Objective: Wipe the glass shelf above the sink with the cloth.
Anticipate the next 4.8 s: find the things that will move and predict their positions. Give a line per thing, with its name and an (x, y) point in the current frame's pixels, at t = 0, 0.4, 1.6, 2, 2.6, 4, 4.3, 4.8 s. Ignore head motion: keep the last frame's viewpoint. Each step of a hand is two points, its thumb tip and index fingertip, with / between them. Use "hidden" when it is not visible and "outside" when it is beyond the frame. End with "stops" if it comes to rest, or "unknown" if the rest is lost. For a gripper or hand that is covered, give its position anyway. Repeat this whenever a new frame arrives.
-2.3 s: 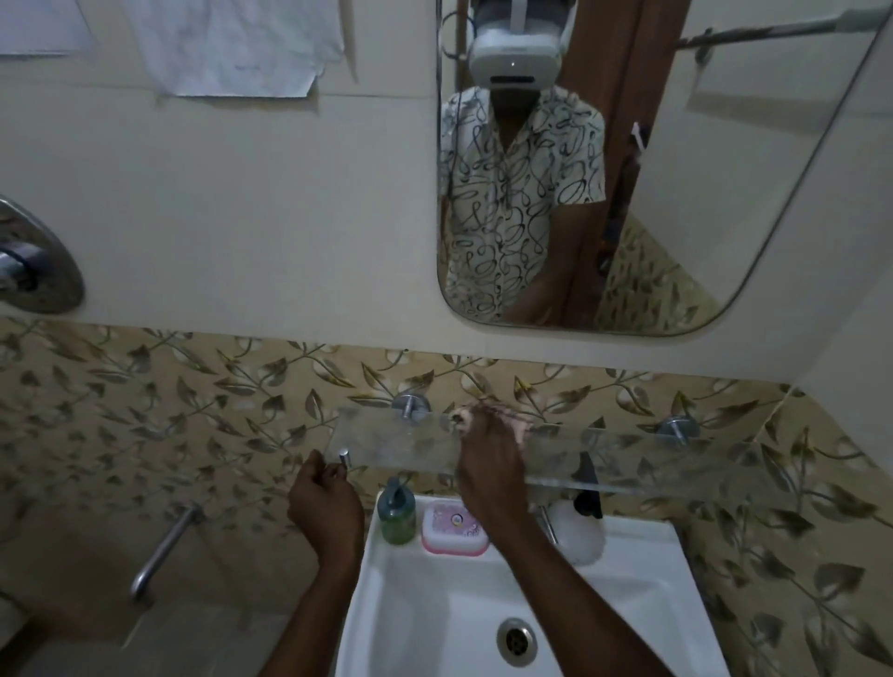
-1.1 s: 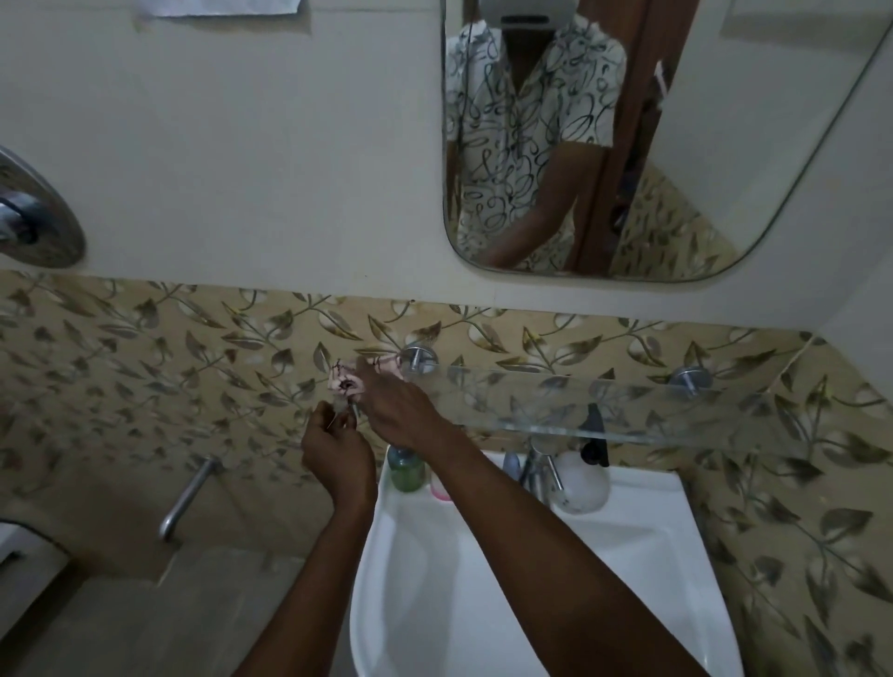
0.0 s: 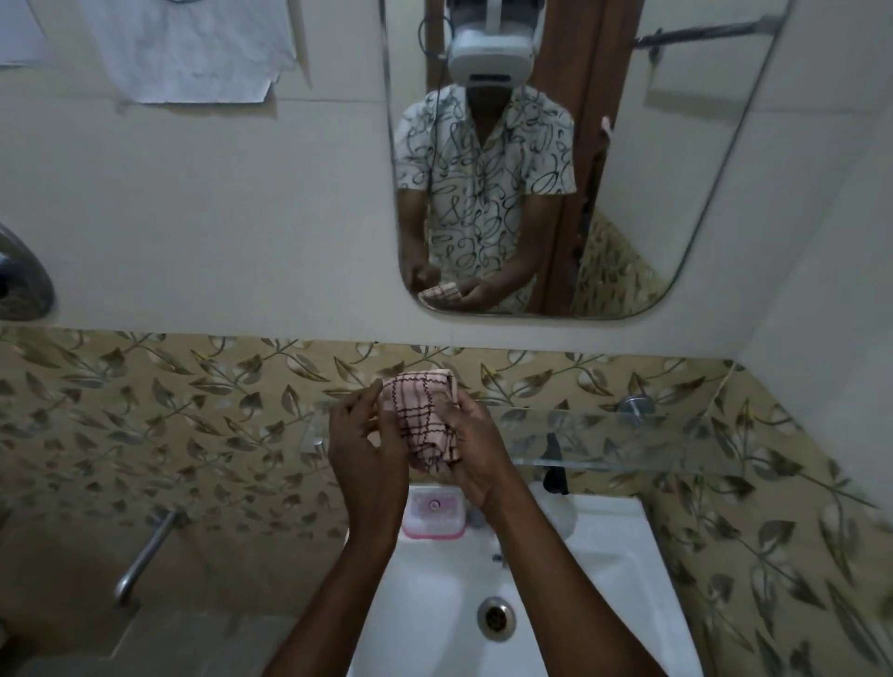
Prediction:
pink checked cloth: (421, 413) (455, 455) (430, 431) (625, 416) (666, 429) (315, 423) (470, 412) (626, 261)
left hand: (383, 401)/(374, 378) (448, 431)/(449, 425) (323, 454)/(308, 441) (314, 447)/(314, 437) (333, 440)/(322, 428) unknown
right hand: (433, 401)/(418, 388) (488, 416)/(486, 406) (412, 463)/(415, 433) (617, 434)/(624, 402) (669, 447)/(679, 438) (311, 430)/(317, 423) (445, 430)/(452, 399) (597, 300)/(634, 281)

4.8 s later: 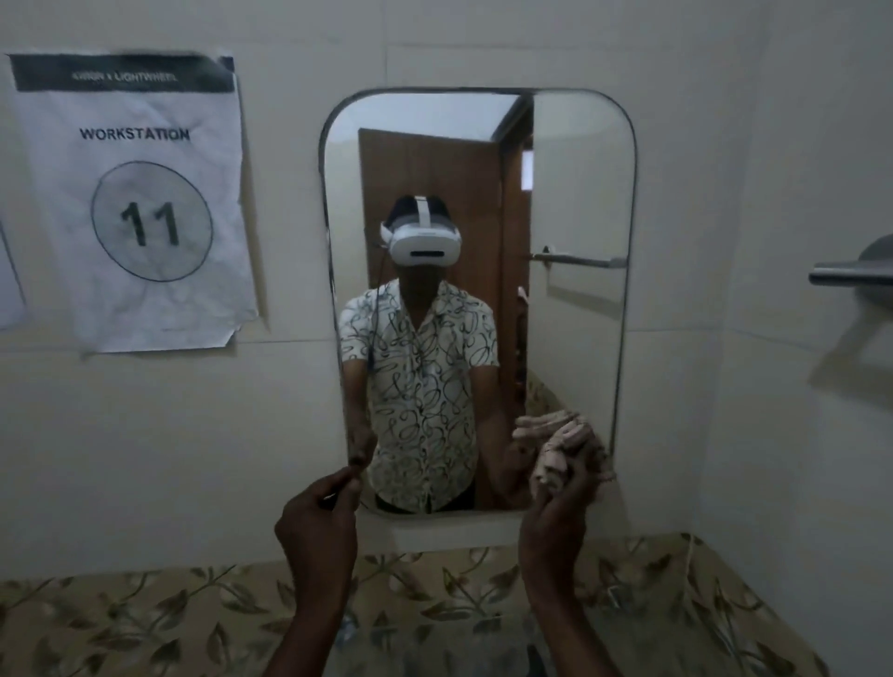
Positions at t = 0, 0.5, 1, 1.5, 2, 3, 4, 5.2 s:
pink checked cloth: (564, 449) (383, 496) (519, 379) (488, 424) (345, 346) (594, 262) (595, 110) outside
left hand: (352, 482)/(351, 468) (343, 446)/(341, 441) (346, 454)/(350, 451) (357, 482)/(357, 478) (361, 485)/(357, 476) (363, 484)/(360, 476) (366, 482)/(361, 477) outside
right hand: (546, 491)/(575, 468) (358, 535)/(340, 487) (490, 405)/(529, 368) (469, 443)/(456, 411) (344, 372)/(325, 322) (558, 271)/(601, 238) (557, 125)/(608, 75) outside

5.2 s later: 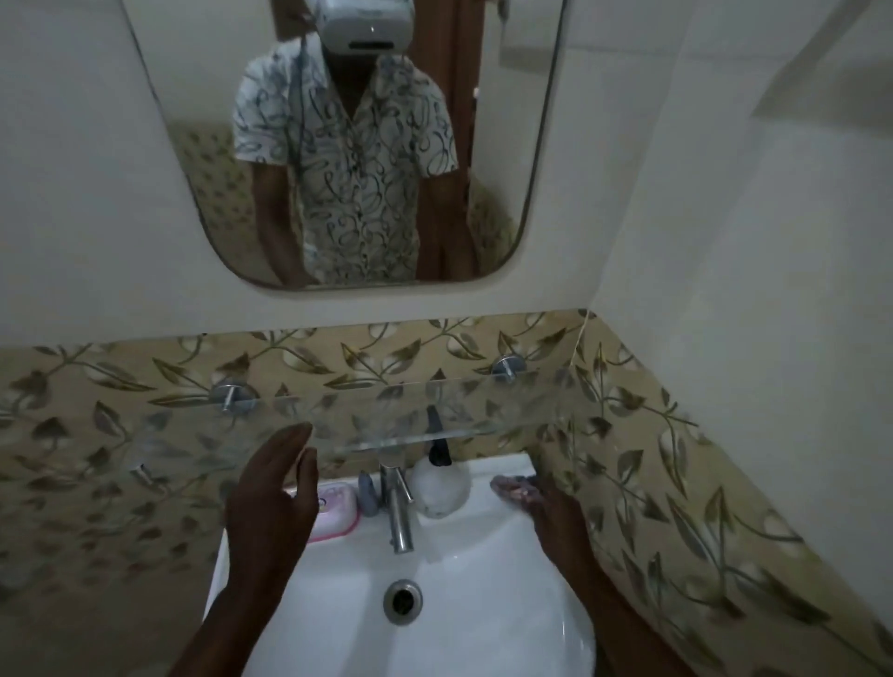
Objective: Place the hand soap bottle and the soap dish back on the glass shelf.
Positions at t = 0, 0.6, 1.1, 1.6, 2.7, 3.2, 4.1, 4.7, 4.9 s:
green hand soap pump bottle: hidden hidden hidden hidden (229, 546) (184, 388) (190, 402) stops
pink and white soap dish: (331, 511) (331, 511) (331, 511) (331, 511) (331, 511) (331, 511) (331, 511) (324, 511) (312, 516)
left hand: (309, 453)/(305, 428) (342, 488)/(320, 442) (346, 485)/(321, 441) (345, 490)/(319, 439) (251, 527)/(226, 530) (198, 418)/(164, 390) (249, 524)/(263, 528) (285, 520)/(290, 531) (272, 531)/(271, 522)
right hand: (531, 501)/(519, 497) (452, 503)/(463, 453) (428, 460)/(440, 447) (440, 461)/(452, 449) (216, 604)/(245, 523) (183, 435)/(209, 377) (308, 504)/(296, 512) (332, 532)/(330, 534) (316, 521)/(319, 541)

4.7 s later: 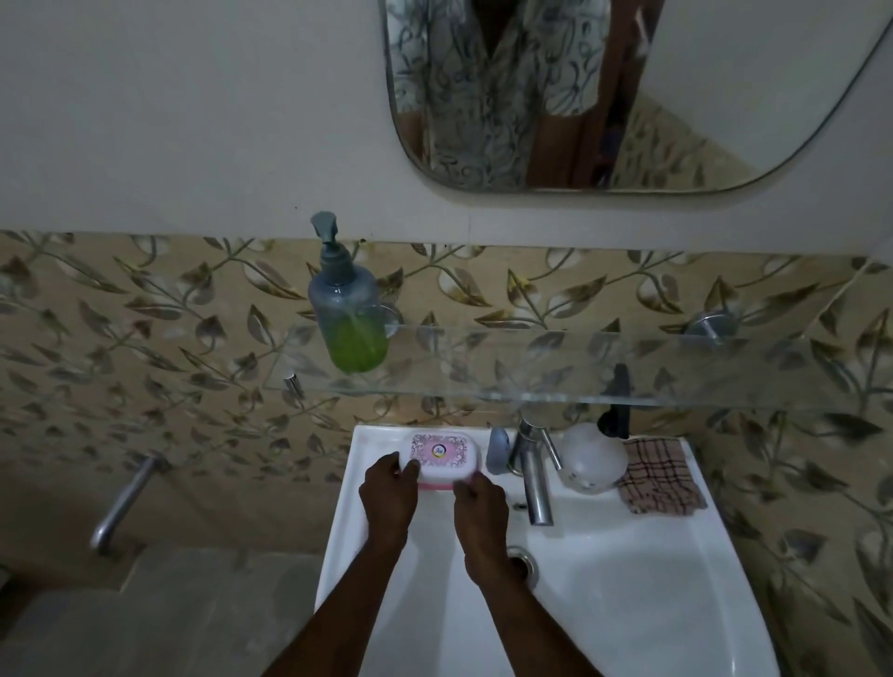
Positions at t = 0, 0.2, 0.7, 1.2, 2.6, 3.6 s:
pink and white soap dish: (440, 458) (433, 461) (472, 336) stops
small blue-gray bottle: (498, 449) (498, 449) (498, 449) (498, 449) (522, 452) (550, 319)
left hand: (412, 461)/(416, 473) (407, 471)/(407, 461) (440, 336)/(433, 327) (428, 332)/(425, 337) (520, 493)/(510, 463) (491, 360)/(492, 315)
right hand: (460, 484)/(456, 485) (453, 470)/(455, 492) (515, 338)/(517, 350) (485, 330)/(501, 341) (521, 467)/(523, 434) (554, 336)/(559, 296)

